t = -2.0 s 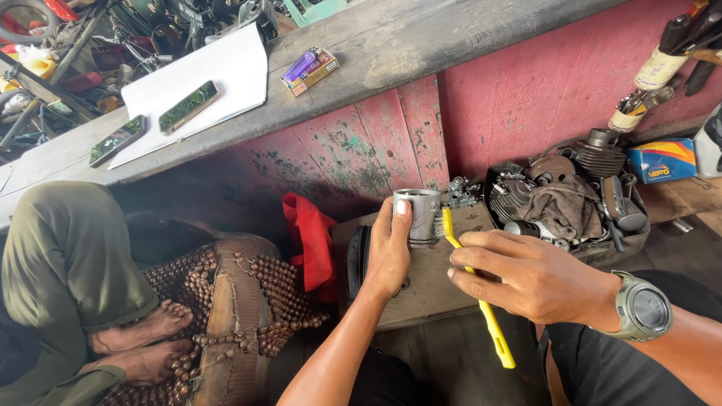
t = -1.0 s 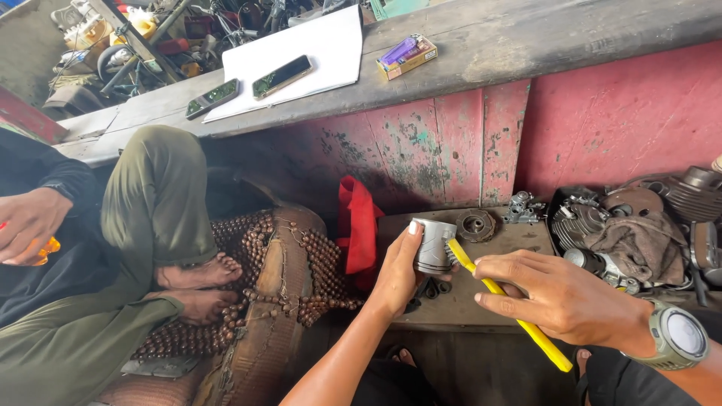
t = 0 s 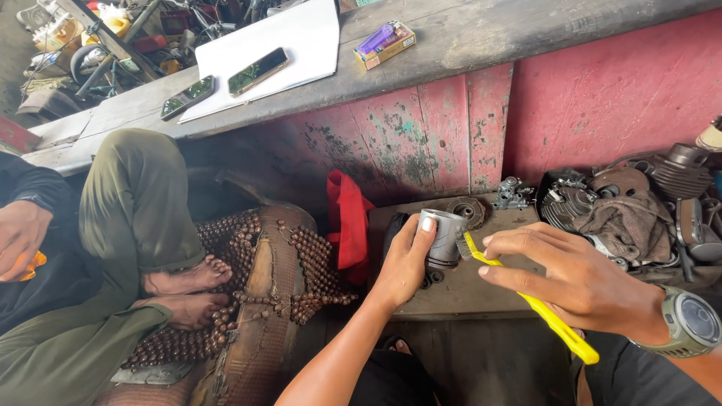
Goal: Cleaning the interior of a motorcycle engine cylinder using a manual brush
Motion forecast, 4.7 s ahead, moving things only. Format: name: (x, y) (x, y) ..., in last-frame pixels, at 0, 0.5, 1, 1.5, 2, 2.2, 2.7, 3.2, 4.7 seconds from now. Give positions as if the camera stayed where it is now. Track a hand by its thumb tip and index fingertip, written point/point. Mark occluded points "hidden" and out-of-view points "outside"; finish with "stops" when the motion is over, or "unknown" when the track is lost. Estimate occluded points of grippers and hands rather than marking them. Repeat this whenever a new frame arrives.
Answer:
silver metal piston: (444, 238) (446, 240) (445, 240) (445, 239) (448, 239) (443, 234) (465, 238) (472, 243) (470, 242)
yellow cleaning brush: (526, 293) (537, 280) (547, 265) (580, 217) (562, 233) (596, 237) (653, 215) (592, 241) (594, 256)
left hand: (430, 217)/(446, 232) (434, 222)/(447, 233) (433, 224)/(447, 226) (429, 225)/(454, 218) (430, 224)/(460, 214) (423, 219)/(454, 214) (484, 269)/(460, 209) (493, 273)/(466, 213) (496, 268)/(464, 218)
right hand: (521, 280)/(483, 273) (502, 268)/(492, 257) (504, 265)/(497, 251) (526, 242)/(522, 236) (513, 254)/(507, 240) (529, 238)/(532, 224) (572, 218)/(583, 201) (541, 248)/(543, 231) (555, 241)/(560, 237)

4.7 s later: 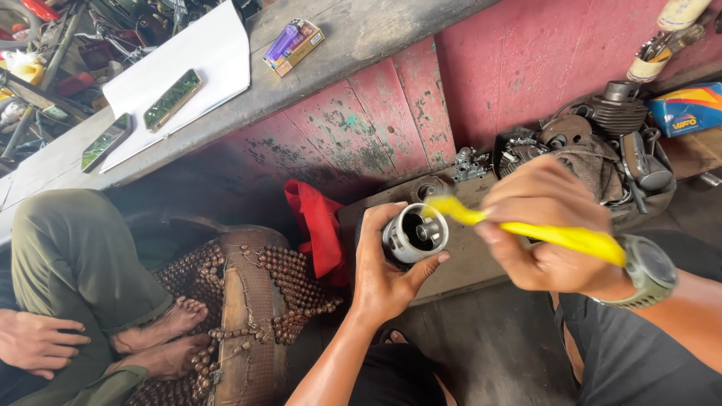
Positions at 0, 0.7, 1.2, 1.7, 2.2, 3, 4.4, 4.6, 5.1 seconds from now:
yellow cleaning brush: (525, 229) (488, 237) (476, 238) (471, 249) (485, 232) (565, 210) (493, 236) (492, 235) (486, 230)
left hand: (446, 255)/(405, 211) (451, 261)/(409, 215) (447, 263)/(408, 215) (446, 262)/(403, 217) (450, 259)/(408, 212) (441, 254)/(396, 202) (447, 262)/(406, 196) stops
right hand: (486, 221)/(490, 216) (461, 239)/(464, 230) (450, 245)/(452, 233) (447, 257)/(446, 242) (462, 238)/(465, 224) (532, 205)/(538, 194) (466, 243)/(468, 228) (466, 241)/(465, 227) (462, 234)/(465, 222)

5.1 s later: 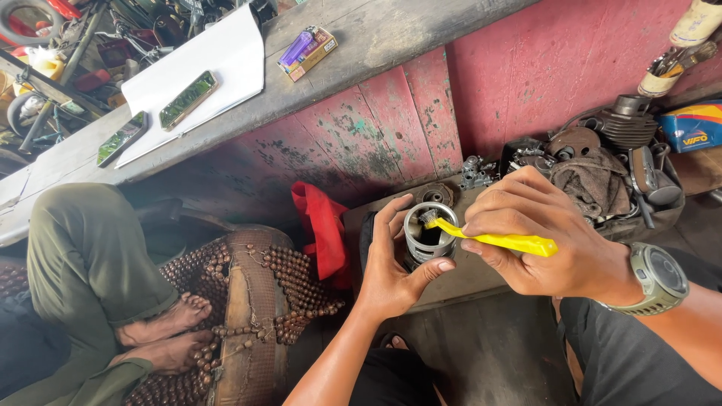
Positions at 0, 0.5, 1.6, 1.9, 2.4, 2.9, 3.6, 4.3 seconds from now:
silver metal piston: (430, 233) (431, 238) (433, 240) (433, 240) (441, 247) (439, 245) (437, 247) (433, 248)
left hand: (452, 267)/(411, 200) (449, 272)/(411, 202) (452, 276)/(414, 203) (452, 276)/(415, 203) (460, 285)/(421, 204) (455, 281)/(420, 204) stops
right hand: (466, 241)/(470, 229) (471, 248)/(471, 235) (470, 247)/(471, 234) (472, 244)/(474, 236) (466, 253)/(460, 242) (473, 245)/(470, 231) (459, 257)/(460, 245) (457, 250)/(460, 234)

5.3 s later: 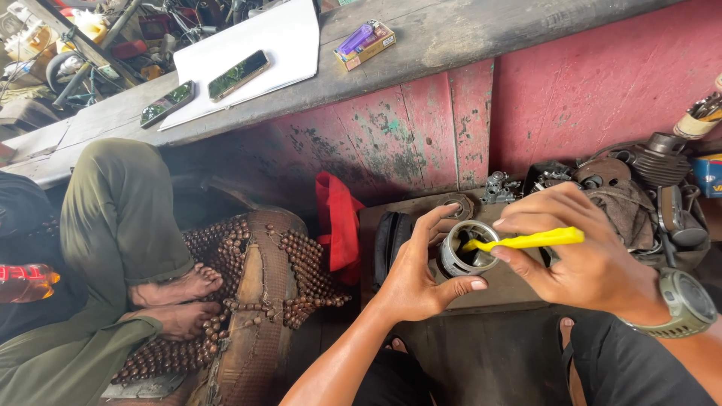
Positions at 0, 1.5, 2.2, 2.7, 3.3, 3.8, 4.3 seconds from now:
left hand: (484, 287)/(456, 207) (489, 288)/(460, 210) (491, 288)/(474, 225) (486, 285)/(470, 219) (497, 297)/(471, 226) (492, 282)/(460, 233) (493, 278)/(458, 230)
right hand: (497, 253)/(502, 225) (509, 251)/(515, 220) (501, 254)/(505, 218) (499, 252)/(504, 217) (498, 255)/(501, 215) (502, 255)/(506, 218) (506, 245)/(511, 208)

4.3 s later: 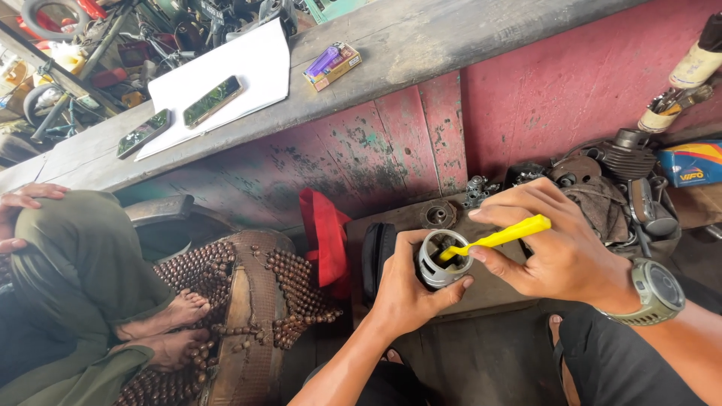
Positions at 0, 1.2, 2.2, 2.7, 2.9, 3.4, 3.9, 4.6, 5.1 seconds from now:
silver metal piston: (443, 258) (443, 256) (446, 255) (442, 267) (439, 271) (436, 266) (443, 266) (440, 266) (432, 275)
yellow cleaning brush: (495, 239) (494, 238) (496, 238) (491, 247) (488, 246) (485, 248) (488, 247) (488, 248) (482, 250)
left hand: (469, 284)/(433, 239) (471, 282)/(430, 239) (471, 288)/(432, 236) (467, 302)/(425, 246) (462, 306)/(420, 250) (462, 298)/(423, 241) (468, 299)/(430, 242) (466, 299)/(428, 242) (459, 309)/(421, 253)
right hand: (475, 252)/(476, 215) (472, 252)/(474, 217) (472, 251)/(477, 214) (470, 262)/(469, 223) (469, 262)/(471, 219) (465, 264)/(464, 223) (466, 264)/(467, 224) (466, 264)/(465, 226) (461, 267)/(460, 230)

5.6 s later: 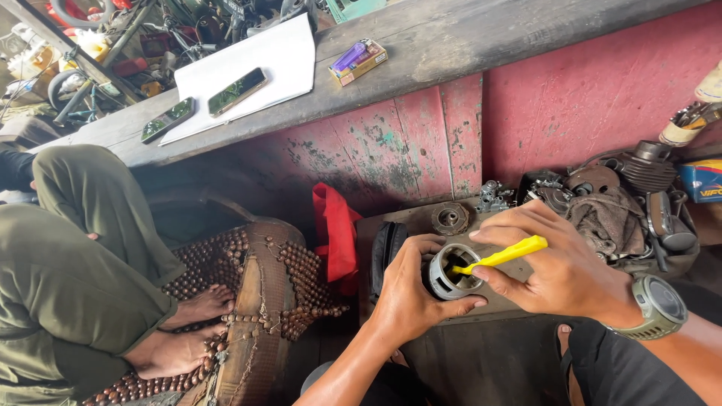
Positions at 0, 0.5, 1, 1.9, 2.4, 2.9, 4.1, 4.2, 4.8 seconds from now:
silver metal piston: (455, 272) (461, 269) (452, 271) (454, 271) (456, 269) (455, 266) (451, 258) stops
yellow cleaning brush: (500, 257) (509, 251) (502, 254) (503, 252) (504, 250) (501, 250) (501, 234) stops
left hand: (482, 307)/(441, 248) (489, 305)/(442, 247) (480, 305)/(433, 249) (479, 301)/(434, 250) (478, 297)/(438, 251) (478, 293)/(439, 248) (473, 282)/(444, 234) stops
right hand: (478, 272)/(477, 235) (486, 264)/(487, 228) (481, 269)/(480, 231) (481, 269)/(480, 231) (480, 267)/(480, 228) (478, 267)/(478, 228) (484, 252)/(498, 224) (486, 254)/(496, 229) (499, 248)/(496, 229)

